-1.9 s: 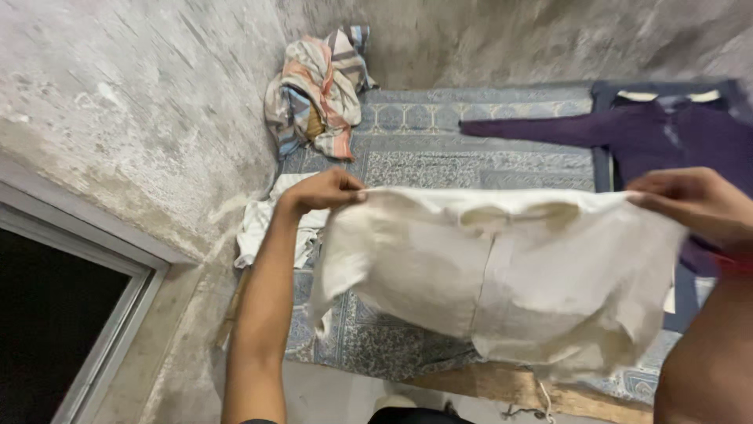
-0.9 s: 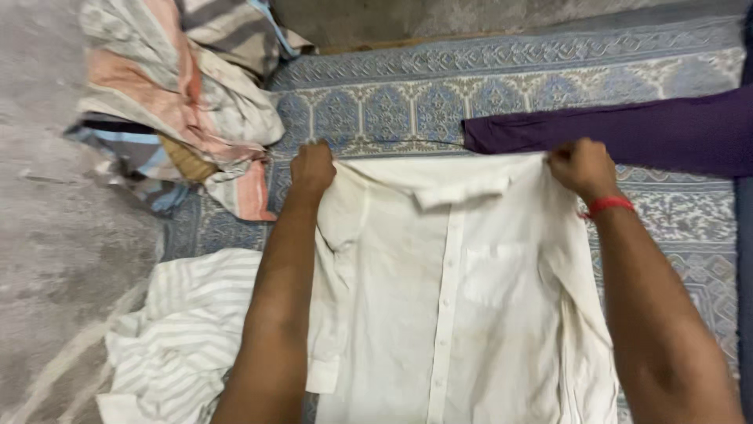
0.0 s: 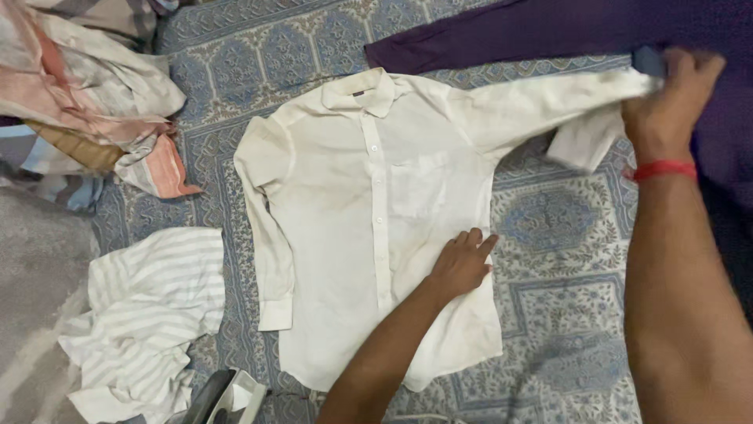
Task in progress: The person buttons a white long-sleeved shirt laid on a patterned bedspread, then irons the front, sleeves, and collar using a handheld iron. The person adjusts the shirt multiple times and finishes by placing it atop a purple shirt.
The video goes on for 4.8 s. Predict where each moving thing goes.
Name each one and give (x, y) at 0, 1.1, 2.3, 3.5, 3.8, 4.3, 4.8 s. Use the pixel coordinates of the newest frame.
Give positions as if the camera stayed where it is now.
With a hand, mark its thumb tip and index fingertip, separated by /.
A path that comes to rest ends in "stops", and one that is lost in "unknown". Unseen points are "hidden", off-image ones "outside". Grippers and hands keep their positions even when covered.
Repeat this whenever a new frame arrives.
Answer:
left hand: (489, 270)/(494, 238) (295, 337)/(276, 337) (400, 217)/(394, 194) (385, 148)/(382, 123) (401, 169)/(390, 140) (390, 296)/(379, 263) (362, 362)/(356, 336)
right hand: (640, 97)/(667, 62) (515, 333)/(527, 328) (446, 225)/(458, 197) (458, 153)/(459, 130) (428, 237)/(427, 207) (495, 289)/(504, 260) (516, 345)/(536, 325)

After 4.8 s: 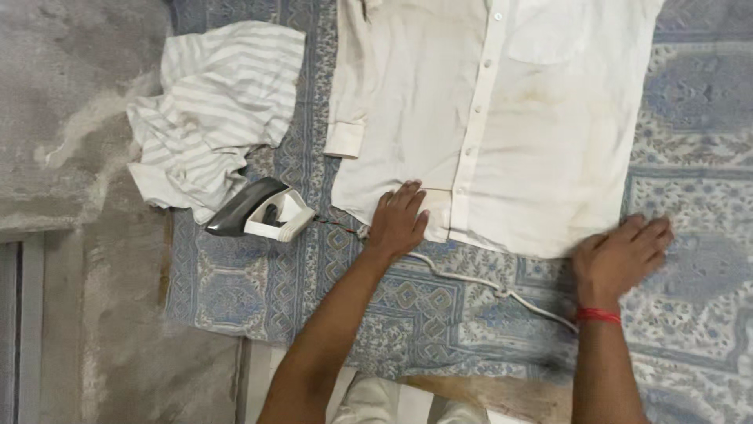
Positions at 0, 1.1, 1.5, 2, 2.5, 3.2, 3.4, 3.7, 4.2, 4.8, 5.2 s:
white long-sleeved shirt: (485, 77) (487, 51) (485, 53) (485, 53) (485, 53) (485, 53) (485, 53) (485, 53) (486, 45) (489, 35) (487, 31)
handheld electric iron: (261, 212) (261, 212) (261, 212) (261, 212) (280, 216) (574, 161) (572, 72) outside outside outside outside
left hand: (425, 213)/(423, 188) outside (406, 78)/(416, 39) (341, 100)/(342, 71) (225, 153)/(217, 130) (439, 103)/(443, 83) (469, 55)/(482, 32) outside outside outside outside
right hand: (605, 233)/(639, 216) outside (424, 48)/(433, 18) (386, 170)/(381, 136) (306, 220)/(318, 207) (614, 120)/(609, 142) (597, 46)/(587, 79) outside outside outside outside

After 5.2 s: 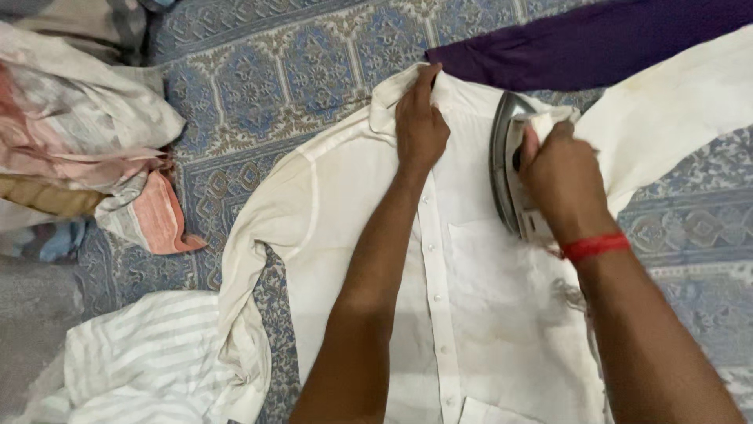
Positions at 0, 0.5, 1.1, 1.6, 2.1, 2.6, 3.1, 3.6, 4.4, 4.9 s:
white long-sleeved shirt: (438, 283) (445, 297) (445, 297) (445, 297) (445, 297) (445, 297) (445, 297) (415, 324) (459, 333) (448, 304)
handheld electric iron: (521, 167) (538, 150) (495, 272) (494, 277) (495, 250) (542, 263) (594, 283) outside outside (494, 376)
left hand: (430, 107)/(434, 64) (446, 216)/(445, 184) (445, 221)/(442, 185) (447, 226)/(448, 191) (445, 231)/(438, 192) (447, 230)/(442, 188) (450, 217)/(446, 179) outside outside (459, 379)/(449, 339)
right hand: (525, 128)/(556, 144) (544, 103)/(574, 114) (490, 267)/(513, 271) (487, 267)/(514, 267) (493, 239)/(519, 251) (545, 251)/(573, 262) (608, 262)/(633, 272) outside outside (494, 371)/(517, 370)

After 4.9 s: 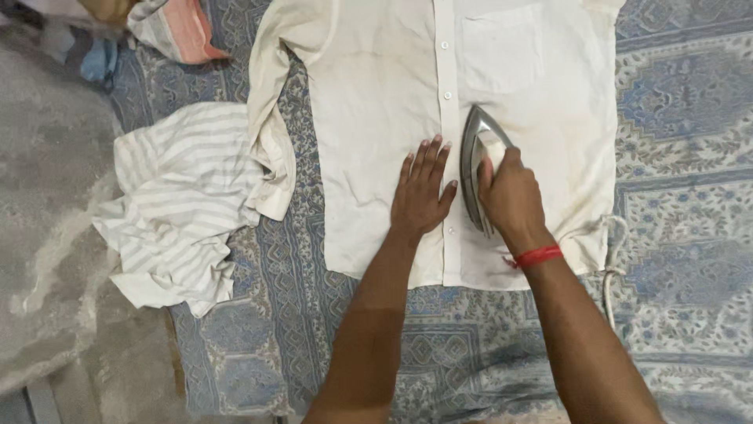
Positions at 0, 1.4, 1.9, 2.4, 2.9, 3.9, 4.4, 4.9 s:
handheld electric iron: (485, 167) (537, 157) (576, 163) (657, 345) (702, 332) (523, 138) (543, 85) (572, 92)
left hand: (453, 183)/(445, 145) (453, 180)/(449, 143) (454, 180)/(449, 144) (467, 182)/(464, 151) (574, 280)/(608, 262) (472, 162)/(460, 124) (496, 103)/(495, 61) (494, 98)/(493, 55)
right hand: (484, 159)/(506, 163) (549, 135)/(571, 151) (597, 140)/(618, 153) (667, 330)/(690, 340) (721, 333)/(696, 338) (534, 101)/(538, 117) (559, 53)/(557, 73) (593, 49)/(589, 71)

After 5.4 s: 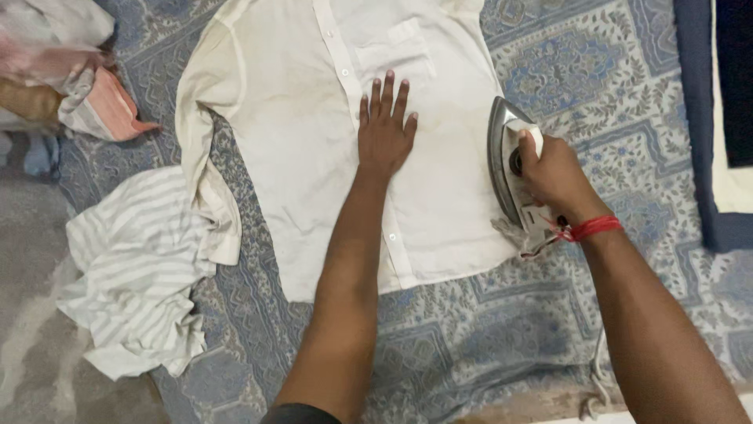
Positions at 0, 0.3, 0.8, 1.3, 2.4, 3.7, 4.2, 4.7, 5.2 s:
handheld electric iron: (516, 167) (535, 218) (531, 242) (313, 88) (286, 15) (288, 86) (299, 54) (322, 66) (316, 87)
left hand: (415, 118)/(404, 82) (439, 223)/(432, 190) (363, 219)/(349, 195) (274, 55)/(266, 27) (245, 25)/outside (276, 82)/(267, 51) (272, 93)/(263, 62) stops
right hand: (522, 131)/(526, 160) (537, 200)/(541, 216) (521, 232)/(534, 237) (305, 67)/(319, 35) outside (283, 73)/(287, 41) (295, 41)/(304, 5) (323, 51)/(338, 19) (316, 74)/(324, 46)

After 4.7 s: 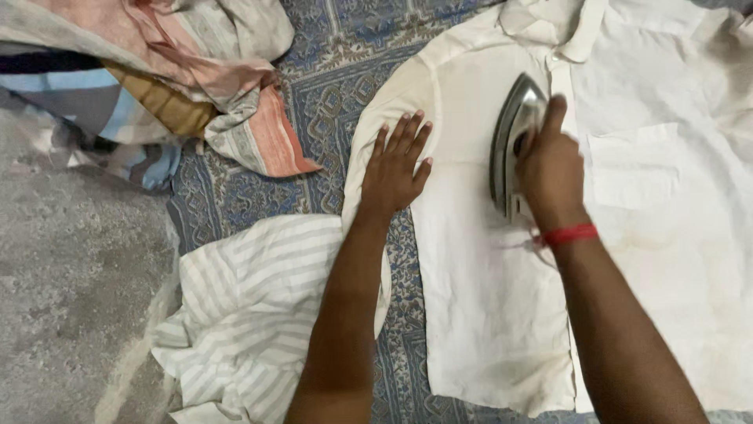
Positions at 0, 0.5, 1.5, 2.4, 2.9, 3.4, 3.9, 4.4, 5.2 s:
handheld electric iron: (518, 146) (510, 173) (467, 216) (438, 250) (439, 246) (475, 263) (509, 244) (524, 294) (456, 330)
left hand: (428, 158)/(428, 120) (424, 159)/(425, 122) (413, 218)/(407, 179) (404, 216)/(404, 180) (411, 219)/(414, 186) (413, 223)/(412, 182) (412, 225)/(410, 183) (413, 217)/(411, 176) (420, 299)/(418, 265)
right hand: (529, 131)/(562, 100) (519, 159)/(540, 129) (468, 205)/(475, 174) (439, 245)/(445, 213) (444, 244)/(458, 218) (481, 257)/(504, 232) (522, 232)/(552, 210) (534, 293)/(556, 268) (457, 327)/(466, 291)

